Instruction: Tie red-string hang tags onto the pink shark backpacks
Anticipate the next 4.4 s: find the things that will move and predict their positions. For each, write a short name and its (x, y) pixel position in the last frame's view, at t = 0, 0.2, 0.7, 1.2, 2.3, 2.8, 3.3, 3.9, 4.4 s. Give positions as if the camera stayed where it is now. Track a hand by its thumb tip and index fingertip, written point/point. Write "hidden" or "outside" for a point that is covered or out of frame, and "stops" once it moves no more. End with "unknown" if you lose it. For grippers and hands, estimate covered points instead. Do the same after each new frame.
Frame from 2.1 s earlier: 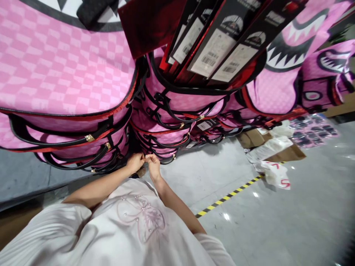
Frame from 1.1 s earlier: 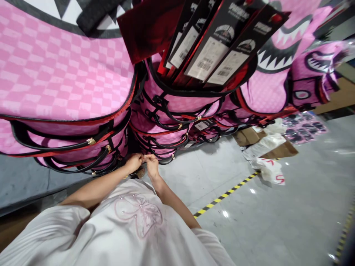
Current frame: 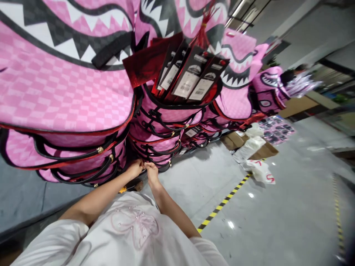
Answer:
black and red hang tag: hidden hidden hidden hidden hidden (243, 75) (293, 99) (148, 189) (144, 181)
left hand: (143, 167)/(144, 168) (143, 166)/(144, 167) (144, 165)/(145, 166) (144, 166)/(144, 167) (235, 4)/outside (210, 30)/(204, 15) (286, 51)/(282, 49) (148, 174)/(149, 175) (134, 162)/(138, 158)
right hand: (145, 163)/(146, 166) (146, 161)/(146, 164) (148, 162)/(148, 164) (147, 163)/(147, 166) (206, 46)/(204, 50) (278, 33)/(268, 47) outside (149, 176)/(148, 177) (147, 157)/(144, 151)

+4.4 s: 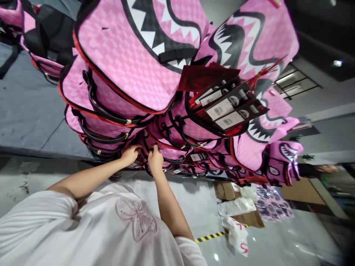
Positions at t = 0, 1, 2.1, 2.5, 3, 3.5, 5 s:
black and red hang tag: (142, 168) (140, 154) hidden hidden hidden hidden hidden
left hand: (139, 149)/(143, 148) (139, 154)/(146, 147) (150, 151)/(151, 152) (148, 151)/(150, 152) (149, 151)/(148, 151) stops
right hand: (152, 151)/(151, 146) (152, 156)/(150, 158) (155, 147)/(155, 149) (154, 146)/(152, 149) stops

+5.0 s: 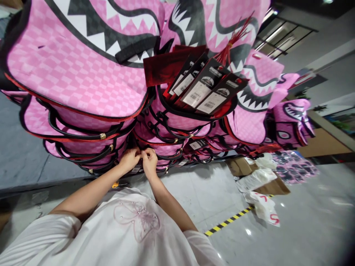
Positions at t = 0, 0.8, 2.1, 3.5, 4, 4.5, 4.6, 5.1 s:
black and red hang tag: hidden (138, 167) hidden hidden (137, 155) (137, 155) hidden hidden
left hand: (140, 154)/(142, 155) (141, 153)/(143, 154) (145, 152)/(143, 153) (235, 38)/(232, 29) (243, 28)/(232, 33) (198, 109)/(192, 107) (177, 148)/(179, 146) (139, 136)/(142, 132)
right hand: (144, 152)/(144, 154) (146, 151)/(145, 153) (148, 151)/(148, 153) (236, 54)/(230, 55) unknown

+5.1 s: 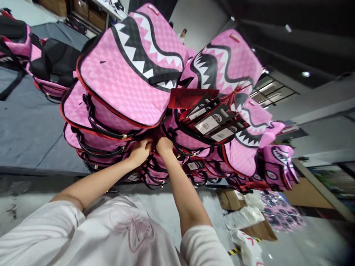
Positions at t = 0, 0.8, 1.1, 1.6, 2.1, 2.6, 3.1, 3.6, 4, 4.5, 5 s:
left hand: (149, 143)/(152, 140) (155, 139)/(158, 142) (148, 144)/(156, 137) (142, 147)/(143, 137) (148, 146)/(151, 146) (155, 142)/(157, 142) (158, 142)/(160, 144) (159, 143)/(161, 145) (158, 142)/(158, 143) (157, 143)/(159, 145) (156, 142)/(156, 143)
right hand: (161, 143)/(159, 139) (163, 143)/(161, 142) (165, 145)/(164, 144) (164, 146)/(163, 145) (159, 144)/(158, 148) (159, 143)/(160, 144) (164, 140)/(163, 141) (163, 140)/(162, 141) (162, 140)/(160, 140) stops

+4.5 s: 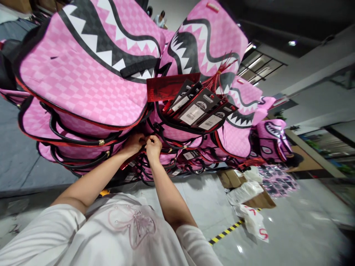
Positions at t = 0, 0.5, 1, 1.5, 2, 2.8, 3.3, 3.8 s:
black and red hang tag: (128, 162) (125, 163) (128, 162) hidden hidden (135, 151) stops

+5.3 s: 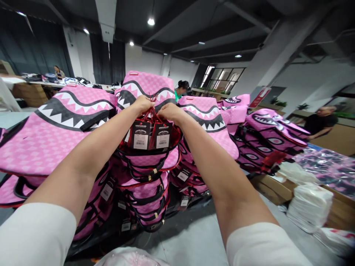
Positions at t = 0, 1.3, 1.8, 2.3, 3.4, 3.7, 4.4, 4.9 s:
black and red hang tag: hidden hidden (187, 147) hidden hidden hidden (112, 183) (112, 181)
left hand: (156, 105)/(156, 106) (157, 107)/(156, 103) (152, 95)/(151, 89) (120, 190)/(122, 190) (109, 176)/(116, 168) (116, 167)/(121, 164) (115, 179)/(115, 167) (113, 175)/(117, 173)

